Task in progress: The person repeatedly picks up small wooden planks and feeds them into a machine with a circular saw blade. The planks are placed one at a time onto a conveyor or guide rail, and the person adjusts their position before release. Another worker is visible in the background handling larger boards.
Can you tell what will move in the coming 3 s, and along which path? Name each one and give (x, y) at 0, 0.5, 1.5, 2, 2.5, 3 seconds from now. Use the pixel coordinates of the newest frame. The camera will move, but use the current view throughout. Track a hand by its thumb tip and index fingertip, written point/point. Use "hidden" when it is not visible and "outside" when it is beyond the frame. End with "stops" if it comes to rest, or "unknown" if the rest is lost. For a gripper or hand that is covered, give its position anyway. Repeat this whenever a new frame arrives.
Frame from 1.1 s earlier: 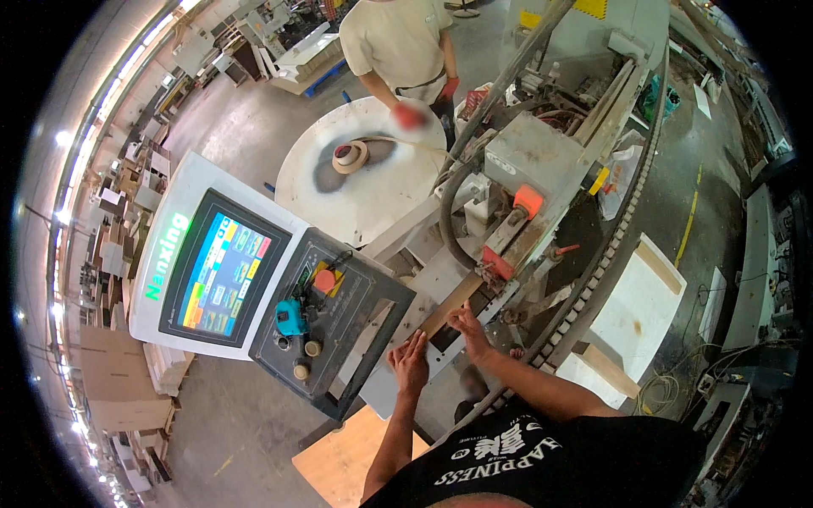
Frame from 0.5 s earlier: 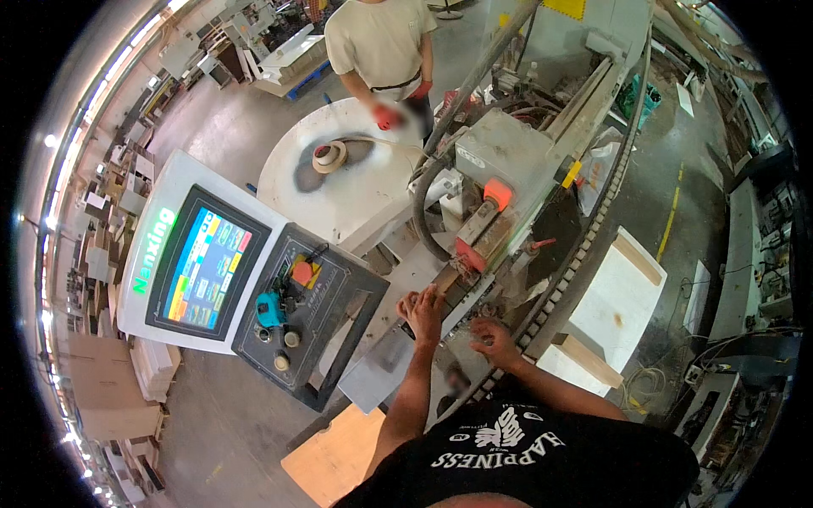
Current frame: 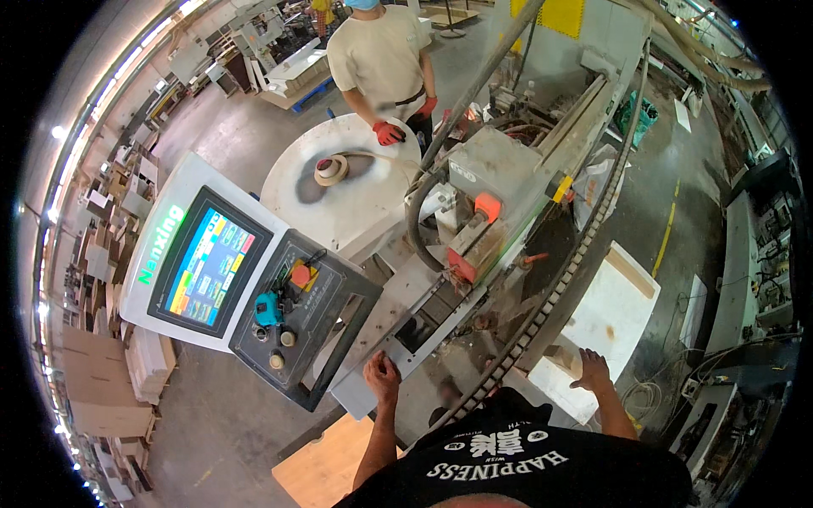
small brown wooden plank: (573, 357) (578, 362) (477, 355) (412, 342) (411, 325) (402, 327)
left hand: (387, 358)/(382, 351) (387, 359)/(381, 352) (452, 373)/(446, 351) (395, 371)/(381, 354) (387, 350)/(373, 339) (373, 373)/(372, 358)
right hand: (568, 387)/(582, 348) (580, 371)/(586, 351) (469, 370)/(456, 343) (464, 368)/(459, 343) (399, 336)/(406, 327) (389, 348)/(400, 331)

